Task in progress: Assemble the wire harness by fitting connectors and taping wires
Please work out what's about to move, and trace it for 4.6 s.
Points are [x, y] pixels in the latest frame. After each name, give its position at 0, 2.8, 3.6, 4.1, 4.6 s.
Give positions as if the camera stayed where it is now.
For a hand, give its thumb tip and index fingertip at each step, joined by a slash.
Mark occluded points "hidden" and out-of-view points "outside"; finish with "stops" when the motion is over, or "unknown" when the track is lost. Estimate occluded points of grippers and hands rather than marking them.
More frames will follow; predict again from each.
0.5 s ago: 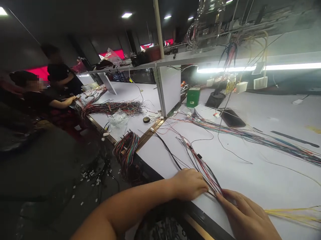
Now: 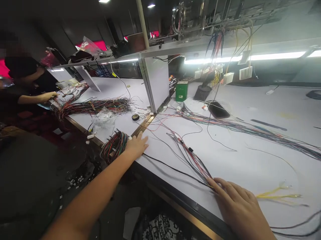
multicolored wire harness: [208, 183] [199, 165] [200, 167] [207, 173] [203, 171]
left hand: [149, 145]/[148, 138] [157, 143]/[157, 140] [156, 144]/[157, 141] [157, 144]/[158, 141] [149, 148]/[156, 146]
right hand: [220, 195]/[210, 181] [243, 68]/[238, 78] [217, 73]/[206, 81] [184, 135]/[180, 138] unknown

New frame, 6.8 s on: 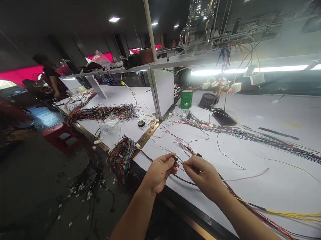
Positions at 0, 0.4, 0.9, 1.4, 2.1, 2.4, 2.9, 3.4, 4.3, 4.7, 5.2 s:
multicolored wire harness: [226, 190] [225, 189] [226, 190] [237, 188] [228, 185] [218, 179] [229, 187] [228, 189] [225, 194] [224, 194] [225, 197]
black connector with red wire: [175, 160] [177, 162] [172, 159] [165, 156] [164, 157] [164, 158] [162, 150] [164, 151] [169, 153] [168, 158] [162, 150]
black tape roll: hidden hidden hidden outside outside outside outside outside [185, 157] [180, 158] [173, 172]
left hand: [175, 160]/[176, 155] [178, 164]/[177, 158] [173, 161]/[172, 155] [173, 158]/[166, 151] [174, 159]/[172, 159] [174, 161]/[173, 159] [173, 154]/[170, 153] unknown
right hand: [186, 166]/[184, 170] [186, 167]/[184, 169] [181, 164]/[176, 167] [178, 163]/[175, 163] [177, 162]/[173, 164] [178, 162]/[175, 164] [226, 164]/[217, 157] outside [191, 159]/[185, 160] [184, 156]/[180, 159] [185, 161]/[178, 151]

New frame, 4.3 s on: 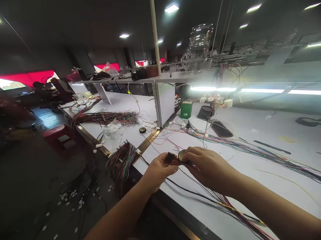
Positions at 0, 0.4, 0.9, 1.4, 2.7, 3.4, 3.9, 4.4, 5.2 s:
multicolored wire harness: [218, 197] [217, 197] [218, 199] [211, 195] [226, 203] [221, 202] [225, 203] [229, 202] [226, 200]
black connector with red wire: [170, 157] [168, 163] [163, 154] [165, 156] [171, 143] [164, 146] [168, 138] [168, 140] [172, 138]
black tape roll: [183, 157] [179, 157] [173, 167] [189, 159] [194, 170] [206, 166] [202, 182] [210, 174] [213, 175]
left hand: [180, 168]/[178, 159] [178, 164]/[176, 162] [172, 157]/[172, 157] [174, 158]/[173, 157] [185, 155]/[187, 153] [185, 158]/[191, 159] [183, 152]/[186, 153] [198, 164]/[203, 163] [201, 167]/[206, 166]
right hand: [188, 163]/[183, 165] [183, 161]/[179, 163] [183, 166]/[177, 156] [187, 163]/[183, 156] [194, 167]/[190, 158] [197, 170]/[194, 166] [199, 177]/[189, 171] [204, 174]/[203, 167] [205, 178]/[200, 174]

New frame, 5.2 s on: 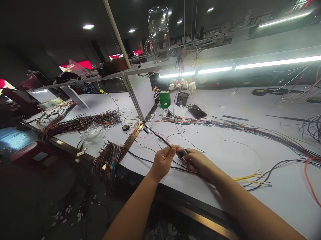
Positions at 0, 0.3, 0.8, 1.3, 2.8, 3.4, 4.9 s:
multicolored wire harness: [196, 171] [199, 170] [202, 176] [206, 176] [201, 172] [203, 175] [204, 170]
black connector with red wire: [146, 129] [159, 116] [143, 140] [152, 130] [148, 136] [148, 138] [159, 113]
black tape roll: [183, 154] [180, 161] [188, 154] [188, 167] [183, 173] [180, 174] [187, 169]
left hand: [175, 149]/[180, 148] [175, 141]/[178, 142] [175, 151]/[178, 152] [176, 157]/[178, 159] [177, 156]/[177, 158] [176, 157]/[177, 159] [186, 146]/[186, 149]
right hand: [183, 158]/[180, 155] [186, 162]/[177, 152] [187, 159]/[187, 156] [199, 170]/[188, 151] [195, 163]/[187, 163] [194, 167]/[189, 171] [196, 166]/[188, 160]

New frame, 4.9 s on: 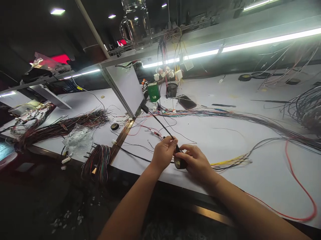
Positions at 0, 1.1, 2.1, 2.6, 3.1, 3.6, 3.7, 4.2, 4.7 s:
multicolored wire harness: [196, 163] [191, 159] [184, 161] [181, 162] [186, 161] [189, 161] [189, 161] [188, 161] [178, 164]
black connector with red wire: [144, 108] [141, 137] [132, 153] stops
black tape roll: [180, 162] hidden [221, 137] stops
left hand: [176, 140]/[177, 143] [176, 145]/[176, 154] [149, 164]/[150, 161] [169, 165]/[172, 163] [176, 167]/[179, 162] [186, 160]/[187, 156] [186, 160]/[187, 159] [184, 156]/[187, 154] [182, 164]/[192, 166]
right hand: [188, 159]/[179, 155] [172, 185]/[176, 188] [193, 161]/[183, 160] [186, 159]/[186, 157] [183, 148]/[185, 149] [188, 147]/[185, 142] [188, 147]/[185, 142] [187, 152]/[182, 150] [184, 169]/[173, 158]

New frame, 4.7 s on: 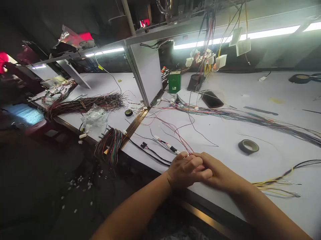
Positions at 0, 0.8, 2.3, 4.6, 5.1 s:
multicolored wire harness: [193, 167] [197, 168] [197, 169] [207, 176] [207, 176]
left hand: [198, 168]/[209, 172] [195, 166]/[198, 160] [167, 134]/[171, 134] unknown
right hand: [200, 173]/[189, 159] [200, 162]/[193, 153] [203, 168]/[188, 158] unknown

